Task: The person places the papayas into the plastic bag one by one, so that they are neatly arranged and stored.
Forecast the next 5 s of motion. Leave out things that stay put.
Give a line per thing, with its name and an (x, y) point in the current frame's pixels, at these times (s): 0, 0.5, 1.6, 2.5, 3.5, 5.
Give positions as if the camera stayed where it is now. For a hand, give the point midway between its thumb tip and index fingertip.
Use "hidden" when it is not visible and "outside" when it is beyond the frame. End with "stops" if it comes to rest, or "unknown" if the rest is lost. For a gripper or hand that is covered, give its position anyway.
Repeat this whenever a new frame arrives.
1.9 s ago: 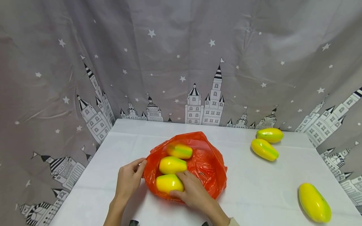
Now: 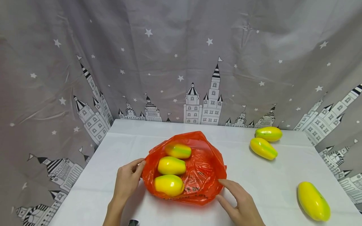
right hand: (209, 187) (223, 191) (268, 192) (300, 195) (302, 200) unknown

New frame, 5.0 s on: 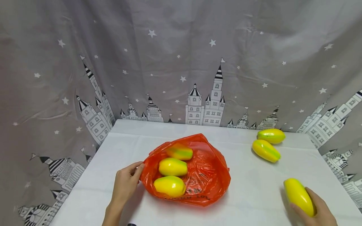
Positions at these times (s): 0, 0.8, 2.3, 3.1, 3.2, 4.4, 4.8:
yellow-green papaya: hidden (283, 191) (233, 175) (200, 166) (198, 165) (204, 160) (203, 159)

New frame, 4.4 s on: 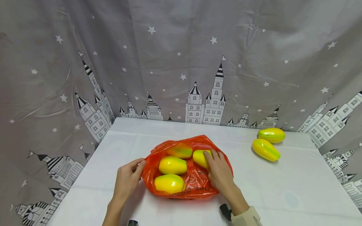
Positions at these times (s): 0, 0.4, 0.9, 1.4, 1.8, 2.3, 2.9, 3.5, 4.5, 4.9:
right hand: (199, 159) (196, 158) (196, 159) (197, 161) (207, 165) (224, 170) (254, 166) (257, 165) (256, 148) (256, 149)

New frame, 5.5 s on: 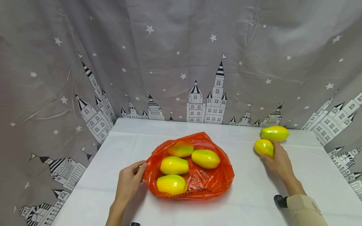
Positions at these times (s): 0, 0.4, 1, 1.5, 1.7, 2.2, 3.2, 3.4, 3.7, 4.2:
yellow-green papaya: (266, 149) (266, 149) (265, 151) (263, 153) (261, 153) (249, 153) (204, 166) (200, 169) stops
right hand: (259, 148) (259, 148) (259, 150) (258, 153) (255, 152) (242, 153) (197, 168) (193, 169) stops

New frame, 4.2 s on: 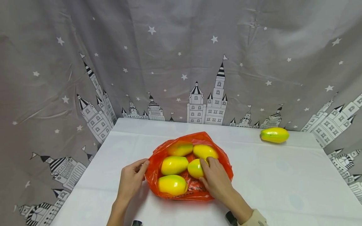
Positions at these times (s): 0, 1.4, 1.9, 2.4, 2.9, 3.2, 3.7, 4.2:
right hand: (193, 168) (200, 165) (231, 162) (251, 162) (262, 158) (265, 152) (267, 142) (266, 138)

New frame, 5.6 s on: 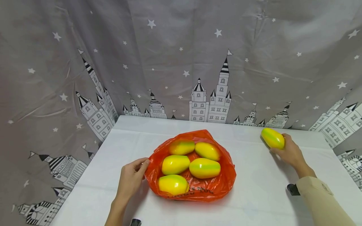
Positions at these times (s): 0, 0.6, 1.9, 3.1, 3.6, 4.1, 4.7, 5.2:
yellow-green papaya: (273, 139) (273, 140) (270, 144) (259, 148) (242, 153) (217, 166) (199, 181) (200, 185)
right hand: (269, 141) (269, 144) (264, 143) (251, 147) (234, 153) (210, 167) (193, 183) (194, 185)

